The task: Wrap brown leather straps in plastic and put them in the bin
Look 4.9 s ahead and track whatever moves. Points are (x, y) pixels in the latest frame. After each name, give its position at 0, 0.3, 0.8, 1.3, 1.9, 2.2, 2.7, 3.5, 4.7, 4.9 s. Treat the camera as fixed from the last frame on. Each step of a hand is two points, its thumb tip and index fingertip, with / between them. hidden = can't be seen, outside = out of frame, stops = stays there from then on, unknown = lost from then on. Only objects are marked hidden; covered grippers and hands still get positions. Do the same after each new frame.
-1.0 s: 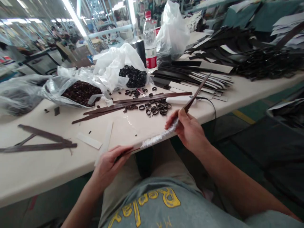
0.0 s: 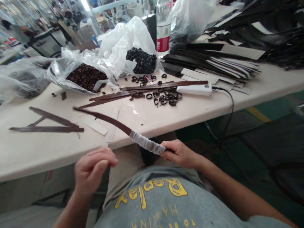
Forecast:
brown leather strap: (138, 138) (142, 148) (138, 139) (140, 142) (145, 144) (152, 149) (147, 148) (149, 153) (159, 141) (160, 139)
clear plastic sleeve: (147, 143) (143, 147) (143, 142) (146, 146) (152, 147) (163, 151) hidden hidden hidden hidden
right hand: (160, 155)/(162, 159) (156, 161)/(159, 163) (165, 157)/(171, 161) (151, 152)/(154, 159) (167, 150)/(174, 160) (165, 147)/(165, 150) (145, 151)/(149, 151) (148, 157)/(152, 160) (160, 142)/(164, 150) (161, 140)/(164, 147)

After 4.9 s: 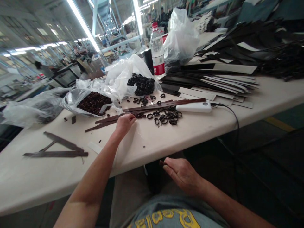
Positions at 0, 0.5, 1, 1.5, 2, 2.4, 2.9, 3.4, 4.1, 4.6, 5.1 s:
brown leather strap: (162, 163) (151, 156) (149, 160) (150, 161) (152, 166) (150, 164) (153, 160) (151, 164) (149, 166) (149, 164) (150, 169)
small brown leather loop: (133, 118) (146, 156) (145, 160) (147, 161) (148, 166) (146, 162) (146, 164) (146, 162) (146, 166) (144, 164) (149, 169)
left hand: (136, 120)/(137, 120) (145, 154)/(147, 153) (144, 157)/(146, 156) (146, 160)/(147, 155) (151, 172)/(150, 164) (145, 165)/(146, 157) (148, 167)/(149, 166) (144, 162)/(145, 159) (146, 167)/(144, 170) (145, 165)/(143, 168) (147, 172)/(147, 165)
right hand: (164, 166)/(168, 174) (152, 158)/(155, 163) (150, 163)/(154, 168) (151, 164)/(155, 169) (152, 170)/(158, 175) (149, 168)/(153, 173) (148, 162)/(154, 168) (149, 166)/(155, 172) (147, 170)/(153, 174) (149, 168)/(154, 171) (148, 174)/(152, 178)

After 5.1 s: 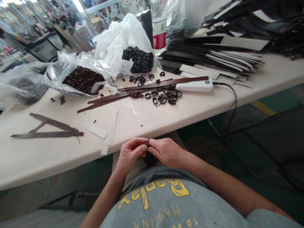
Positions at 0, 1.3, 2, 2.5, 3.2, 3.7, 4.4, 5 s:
brown leather strap: (148, 144) (139, 148) (137, 147) (136, 146) (135, 146) (132, 144) (133, 146) (134, 147)
small brown leather loop: (147, 144) (145, 149) (145, 148) (148, 149) (148, 147) (141, 147) (129, 144) (131, 145)
left hand: (146, 147)/(145, 141) (144, 153)/(143, 147) (143, 151)/(142, 146) (147, 152)/(146, 147) (148, 151)/(148, 144) (139, 147)/(140, 141) (128, 142)/(129, 139) (130, 143)/(130, 140)
right hand: (146, 149)/(150, 152) (142, 155)/(146, 154) (143, 155)/(145, 152) (145, 155)/(147, 152) (146, 152)/(149, 150) (148, 155)/(151, 153) (145, 155)/(149, 156) (145, 151)/(153, 156)

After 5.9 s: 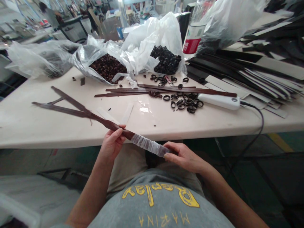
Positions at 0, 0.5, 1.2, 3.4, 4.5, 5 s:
left hand: (123, 129)/(123, 126) (135, 135)/(135, 131) (149, 146)/(148, 143) (5, 164)/outside (157, 126)/(154, 114) (80, 94)/(71, 95)
right hand: (164, 156)/(161, 155) (157, 156)/(158, 158) (155, 155)/(158, 159) (170, 121)/(172, 122) unknown

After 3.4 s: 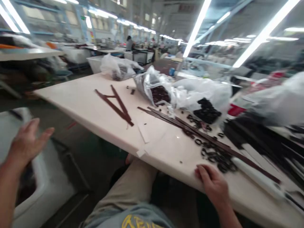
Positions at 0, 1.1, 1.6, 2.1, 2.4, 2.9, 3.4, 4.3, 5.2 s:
brown leather strap: (121, 103) (121, 103) (122, 103) (127, 101) (156, 136) (157, 144) (175, 169) (173, 170) (170, 166)
left hand: (73, 125)/(65, 112) (186, 165)/(184, 152) (134, 102)/(127, 100) (138, 93)/(133, 95) (165, 120)/(161, 112) (156, 123)/(158, 124) (162, 140)/(159, 140) (171, 156)/(169, 155) (179, 164)/(176, 149)

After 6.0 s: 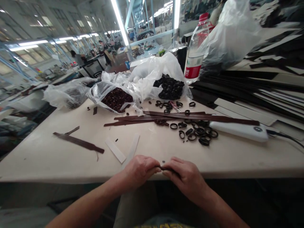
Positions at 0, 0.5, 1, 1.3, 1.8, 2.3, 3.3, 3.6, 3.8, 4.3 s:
brown leather strap: (164, 168) (164, 173) (166, 170) (171, 162) (169, 163) (188, 149) (162, 180) (160, 180) (157, 180) (158, 179)
small brown leather loop: hidden hidden hidden hidden hidden (168, 140) (158, 179) (148, 174) (155, 179) (154, 175)
left hand: (158, 167)/(160, 169) (149, 170)/(151, 173) (161, 171)/(162, 174) (164, 150)/(164, 154) (167, 123)/(169, 123) (170, 139)/(172, 140) (159, 184)/(160, 173) (146, 174)/(150, 169) (152, 180)/(156, 174) (150, 175)/(153, 170)
right hand: (164, 169)/(161, 170) (167, 176)/(162, 172) (165, 172)/(167, 176) (171, 164)/(172, 170) (171, 165)/(172, 172) (188, 151)/(182, 151) (161, 187)/(161, 187) (161, 187)/(166, 186) (160, 186)/(159, 189) (154, 191)/(161, 187)

